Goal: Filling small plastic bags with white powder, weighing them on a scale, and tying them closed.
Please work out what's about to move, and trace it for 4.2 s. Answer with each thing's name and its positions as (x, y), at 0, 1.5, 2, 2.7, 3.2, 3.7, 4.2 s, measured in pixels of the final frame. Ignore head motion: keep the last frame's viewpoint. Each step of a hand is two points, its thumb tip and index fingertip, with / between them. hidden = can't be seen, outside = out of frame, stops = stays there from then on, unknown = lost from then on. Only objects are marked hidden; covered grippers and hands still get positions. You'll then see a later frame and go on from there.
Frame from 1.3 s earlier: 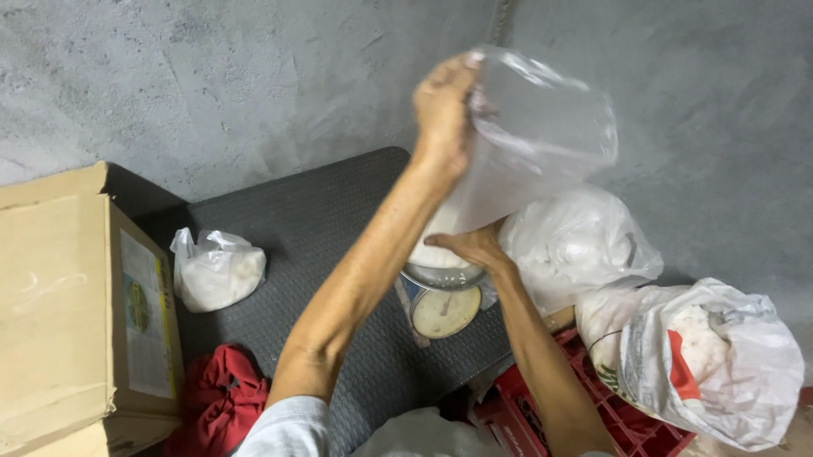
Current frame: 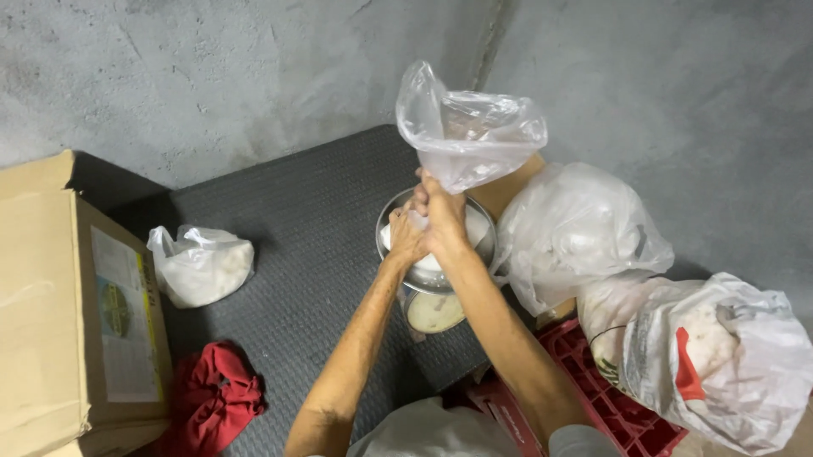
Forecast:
clear plastic bag of white powder: (441, 216) (440, 233) (437, 243) (446, 231) (443, 232) (428, 237) (442, 236)
left hand: (448, 228)/(437, 206) (443, 228)/(445, 211) (448, 236)/(451, 214) (458, 191)/(448, 185) (481, 177)/(474, 169) (459, 174)/(457, 172) (451, 249)/(439, 190)
right hand: (424, 173)/(424, 169) (473, 193)/(471, 205) (512, 170)/(498, 174) (499, 203)/(487, 170) (435, 207)/(438, 209) (427, 228)/(429, 225) (430, 205)/(435, 201)

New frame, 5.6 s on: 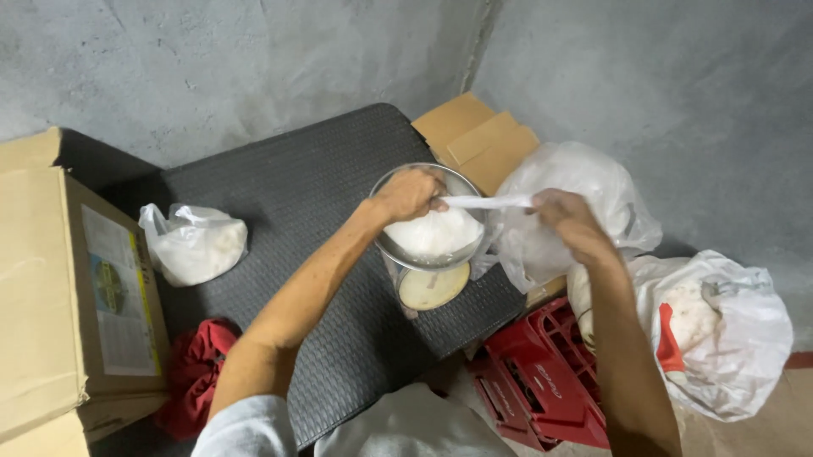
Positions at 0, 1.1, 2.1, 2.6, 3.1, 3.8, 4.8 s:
left hand: (445, 210)/(441, 202) (427, 216)/(432, 211) (420, 216)/(426, 202) (419, 201)/(429, 190) (420, 200)/(423, 191) stops
right hand: (537, 204)/(530, 209) (389, 292)/(382, 280) (443, 205)/(446, 186) (468, 201)/(459, 211) (458, 204)/(460, 166) (433, 208)/(434, 203) (436, 205)/(440, 197)

